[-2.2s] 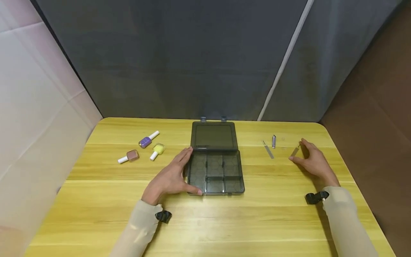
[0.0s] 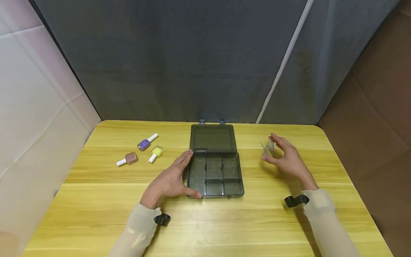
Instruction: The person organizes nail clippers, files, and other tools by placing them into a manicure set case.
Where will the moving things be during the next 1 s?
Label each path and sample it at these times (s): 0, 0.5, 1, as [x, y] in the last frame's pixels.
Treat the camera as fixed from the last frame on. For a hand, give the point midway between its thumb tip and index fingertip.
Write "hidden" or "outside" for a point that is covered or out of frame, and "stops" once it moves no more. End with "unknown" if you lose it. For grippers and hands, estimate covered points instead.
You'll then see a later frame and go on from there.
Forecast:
flat metal nail file: [266, 148] [253, 148] [241, 152]
right hand: [257, 144] [243, 145] [232, 148]

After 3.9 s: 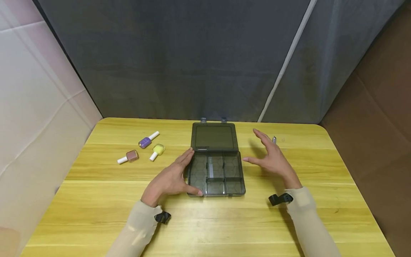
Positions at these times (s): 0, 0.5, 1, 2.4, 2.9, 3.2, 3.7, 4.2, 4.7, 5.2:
right hand: [240, 144] [252, 142] [264, 142] [274, 148] [275, 148] [274, 148] [266, 149] [255, 150] [247, 152] [238, 156]

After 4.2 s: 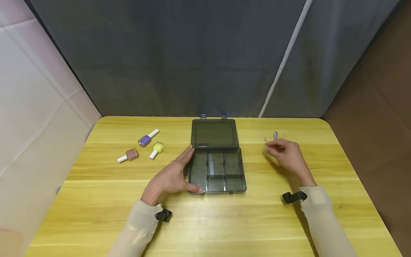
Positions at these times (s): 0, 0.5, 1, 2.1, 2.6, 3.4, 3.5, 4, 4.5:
clear artificial nail tip: hidden hidden hidden [224, 170] [216, 178] [216, 182] stops
right hand: [256, 147] [248, 149] [239, 153] [215, 170] [207, 177] [210, 174] [211, 173] [218, 161] [231, 150]

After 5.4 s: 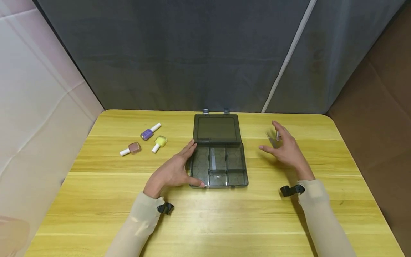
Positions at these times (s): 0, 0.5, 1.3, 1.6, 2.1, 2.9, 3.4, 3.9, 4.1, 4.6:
silver nail clipper: [278, 135] [278, 135] [278, 132] [277, 132] [276, 131] [272, 132] [263, 133] [256, 137] [252, 138] [244, 144]
right hand: [257, 133] [266, 130] [267, 132] [268, 133] [268, 133] [263, 133] [255, 136] [248, 140] [244, 141] [237, 147]

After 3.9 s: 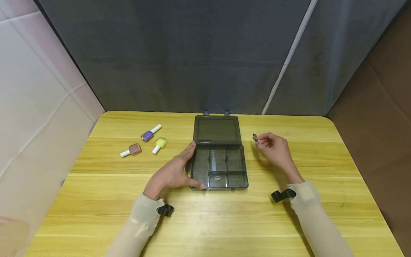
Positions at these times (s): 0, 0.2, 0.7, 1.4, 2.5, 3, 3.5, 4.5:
silver nail clipper: [256, 138] [252, 140] [244, 145] [233, 161] stops
right hand: [248, 142] [244, 143] [237, 148] [235, 148] [251, 141] [260, 141] [263, 144] [263, 146]

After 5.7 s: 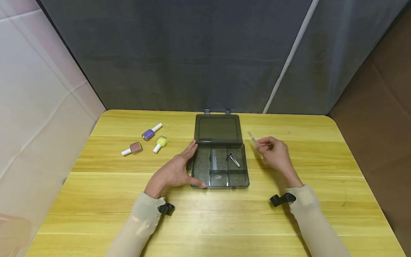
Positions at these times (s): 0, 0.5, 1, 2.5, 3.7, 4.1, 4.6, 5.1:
pointed metal manicure tool: [254, 141] [241, 140] [231, 144] [219, 160] stops
right hand: [249, 144] [237, 147] [227, 151] [229, 143] [259, 130] [269, 128] [279, 127] [279, 129]

